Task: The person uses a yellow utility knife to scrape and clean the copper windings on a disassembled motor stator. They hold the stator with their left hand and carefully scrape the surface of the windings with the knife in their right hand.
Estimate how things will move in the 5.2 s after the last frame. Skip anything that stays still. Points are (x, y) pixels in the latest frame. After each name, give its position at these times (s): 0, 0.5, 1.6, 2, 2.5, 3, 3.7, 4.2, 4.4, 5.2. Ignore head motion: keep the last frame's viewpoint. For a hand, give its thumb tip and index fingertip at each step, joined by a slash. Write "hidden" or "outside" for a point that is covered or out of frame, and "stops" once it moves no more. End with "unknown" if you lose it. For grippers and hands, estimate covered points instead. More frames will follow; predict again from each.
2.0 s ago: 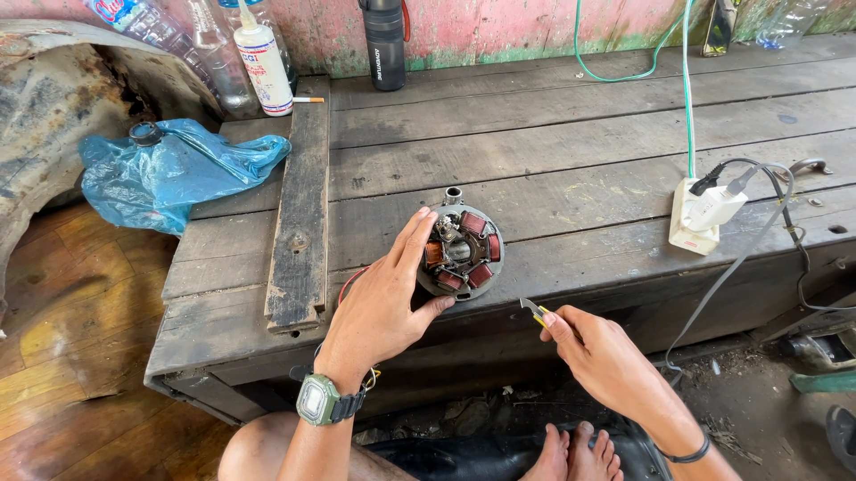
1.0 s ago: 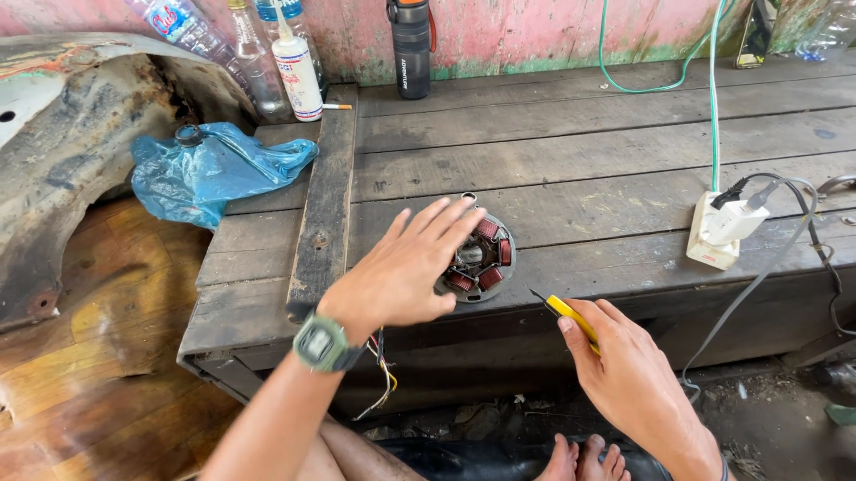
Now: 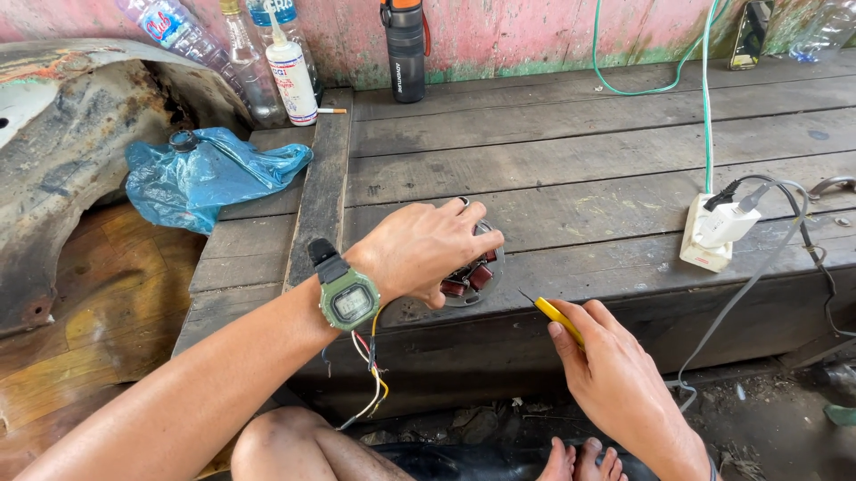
round motor stator with copper windings: (461, 263) (456, 263) (475, 258) stops
yellow utility knife: (559, 319) (558, 318) (519, 333) (520, 328) (523, 327) (517, 314) (516, 308) (512, 308) (513, 308) (523, 300)
left hand: (430, 306)/(484, 243) (464, 302)/(470, 236) (483, 318)/(484, 221) (482, 307)/(484, 221) stops
right hand: (554, 328)/(548, 304) (555, 328)/(546, 301) (508, 344)/(513, 315) (511, 338)/(517, 312) (513, 336)/(518, 307) (518, 335)/(515, 301) (521, 329)/(516, 300) (520, 331)/(513, 302) (519, 329)/(513, 302) (530, 316)/(527, 293)

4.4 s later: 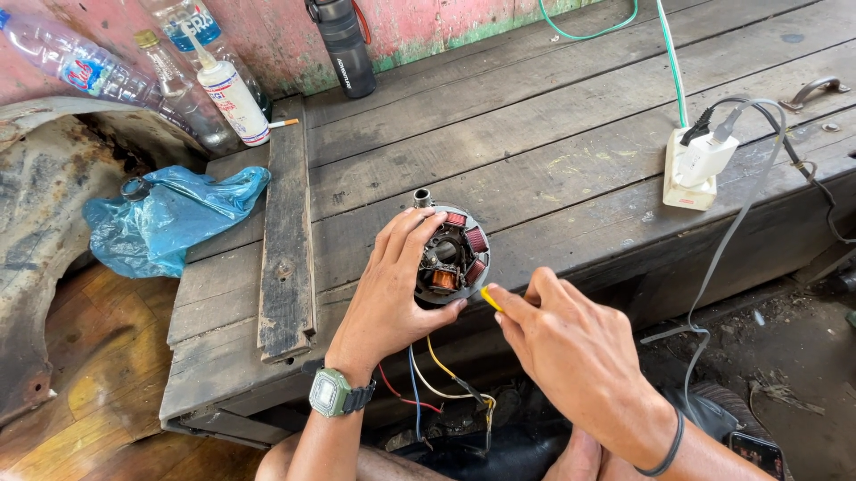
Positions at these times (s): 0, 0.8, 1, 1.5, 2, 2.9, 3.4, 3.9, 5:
yellow utility knife: (491, 298) (499, 288) (523, 294) (547, 286) (553, 299) (548, 321) (547, 318) (546, 323) (547, 330)
right hand: (501, 318)/(490, 291) (509, 304)/(503, 279) (528, 292)/(520, 270) (553, 321)/(518, 261) (516, 287)/(538, 289) (512, 302)/(538, 305) (515, 304)/(532, 302) (511, 307)/(528, 305) (510, 310)/(536, 311)

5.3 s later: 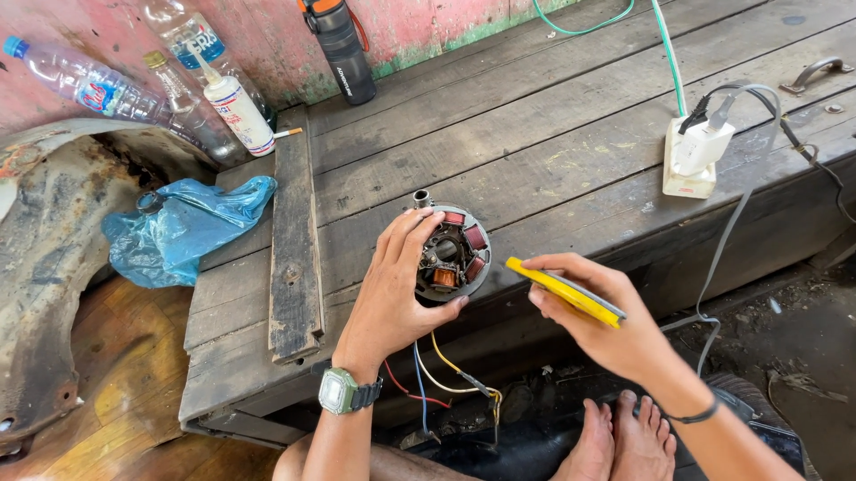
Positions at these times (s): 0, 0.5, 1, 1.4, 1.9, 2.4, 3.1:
round motor stator with copper windings: (447, 251) (445, 249) (445, 249) (440, 247) (439, 249) (433, 258) (426, 263)
yellow utility knife: (568, 293) (592, 399) (651, 390) (615, 371) (602, 364) (602, 382) (501, 299)
left hand: (463, 308)/(442, 216) (462, 308)/(439, 215) (463, 300)/(440, 217) (463, 299)/(440, 217) (461, 300)/(434, 217) (458, 310)/(416, 216) (469, 314)/(413, 220)
right hand: (532, 294)/(525, 265) (555, 267)/(535, 291) (593, 363)/(609, 350) (622, 367)/(637, 372) (607, 368)/(622, 369) (620, 392)/(614, 383) (516, 310)/(502, 274)

